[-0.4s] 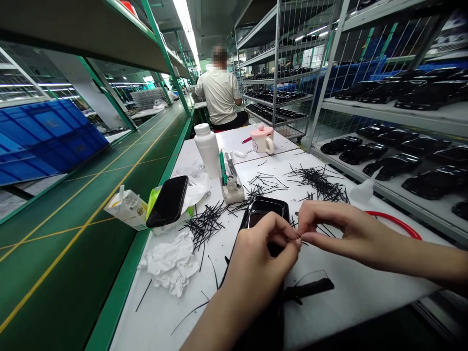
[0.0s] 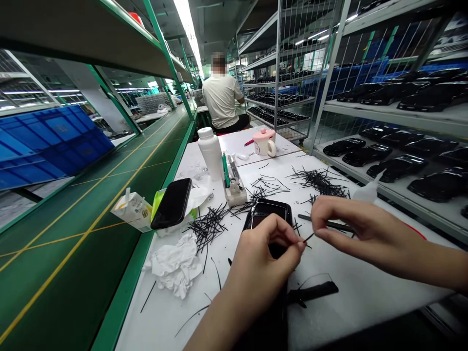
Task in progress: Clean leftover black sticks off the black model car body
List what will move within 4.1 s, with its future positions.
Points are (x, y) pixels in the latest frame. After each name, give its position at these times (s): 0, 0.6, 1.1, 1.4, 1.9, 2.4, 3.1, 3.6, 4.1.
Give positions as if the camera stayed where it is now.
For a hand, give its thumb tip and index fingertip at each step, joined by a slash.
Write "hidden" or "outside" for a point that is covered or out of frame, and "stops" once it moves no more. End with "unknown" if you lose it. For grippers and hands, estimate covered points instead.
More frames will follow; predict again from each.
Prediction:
thin black plastic strip: (308, 238) (305, 241) (292, 244) (317, 252) (317, 260) (291, 264) (303, 245) stops
left hand: (301, 245)/(296, 247) (282, 251)/(291, 250) (285, 248)/(285, 248) (280, 254)/(289, 242) (268, 245)/(276, 235) (271, 247)/(281, 240) (285, 250)/(299, 248) (287, 249)/(292, 249) (282, 251)/(295, 251)
right hand: (314, 231)/(323, 240) (325, 233)/(338, 242) (297, 248)/(298, 251) (306, 254)/(301, 260) (300, 266)/(292, 271) (297, 278)/(287, 280) (308, 253)/(311, 258) (305, 257)/(299, 252) (311, 253)/(309, 261)

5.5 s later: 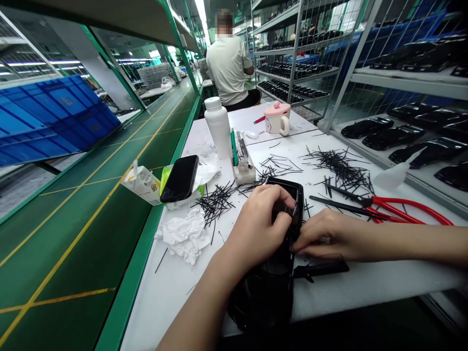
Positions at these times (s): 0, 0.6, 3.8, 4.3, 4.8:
red-handled scissors: (388, 208) (388, 208) hidden (379, 218) (379, 218)
translucent white squeeze bottle with nozzle: (391, 177) (391, 177) (391, 177) (391, 177) (396, 212)
thin black plastic strip: (294, 234) (313, 231) hidden hidden hidden
left hand: (279, 215)/(292, 213) (302, 238)/(315, 237) (298, 216)/(287, 223) (294, 215)/(286, 220) (286, 215)/(280, 218)
right hand: (299, 251)/(290, 258) (319, 239)/(316, 243) unknown

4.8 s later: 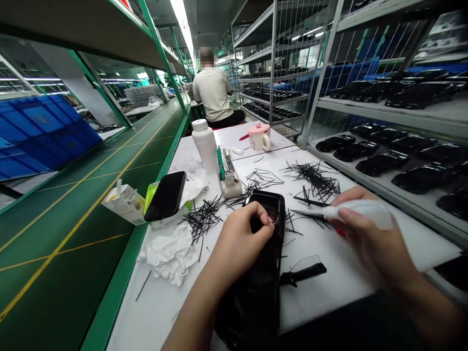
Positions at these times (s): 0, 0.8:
translucent white squeeze bottle with nozzle: (358, 214) (310, 227)
right hand: (334, 204)/(335, 202) (284, 224)/(292, 238)

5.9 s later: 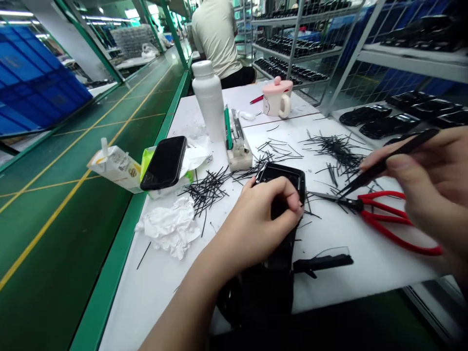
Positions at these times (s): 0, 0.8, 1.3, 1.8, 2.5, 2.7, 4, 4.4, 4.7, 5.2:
black tweezers: (388, 162) outside (459, 160) (379, 210) (364, 214) (361, 212) (358, 221) (378, 223) (367, 223) (366, 220)
left hand: (296, 211)/(295, 217) (303, 204)/(298, 210) (303, 206)/(297, 212) (289, 185)/(279, 185) (293, 189)/(291, 188) (293, 189)/(291, 188) (297, 194)/(294, 192) stops
right hand: (384, 163)/(393, 156) (360, 187)/(356, 190) (359, 187)/(353, 189) (331, 228)/(330, 230) (318, 227)/(320, 228) (318, 227)/(319, 223) (316, 230)/(317, 234) (322, 229)/(322, 231) (318, 229)/(318, 230) (317, 226)/(317, 229)

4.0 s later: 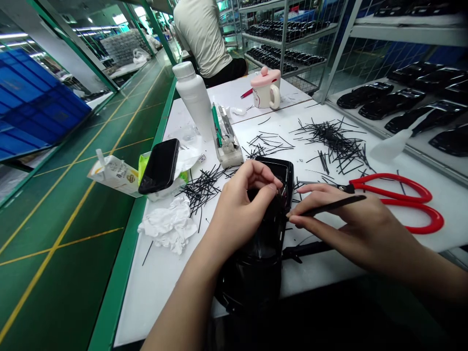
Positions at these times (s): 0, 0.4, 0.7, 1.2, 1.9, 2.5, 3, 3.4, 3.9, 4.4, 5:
black tweezers: (329, 207) (344, 207) (336, 208) (336, 206) (305, 199) (336, 193) (319, 187) (325, 209) (325, 209) (325, 209) hidden
thin pick stick: hidden hidden hidden hidden hidden hidden hidden hidden (242, 101) (340, 155) (303, 186)
left hand: (278, 186)/(273, 184) (278, 186)/(273, 185) (277, 187)/(274, 185) (277, 187)/(274, 185) (277, 187)/(275, 185) (276, 189)/(275, 186) (264, 187)/(267, 184) (259, 195)/(265, 191) (265, 198)/(272, 197) (264, 190)/(273, 191) (265, 188)/(272, 188)
right hand: (298, 219)/(298, 222) (303, 218)/(303, 219) (301, 218)/(301, 218) (300, 215)/(301, 217) (287, 213)/(286, 218) (295, 208)/(300, 213) (321, 192)/(337, 193) (217, 144)/(219, 139) (239, 60)/(260, 72) (327, 156)/(341, 170) (300, 184)/(315, 193)

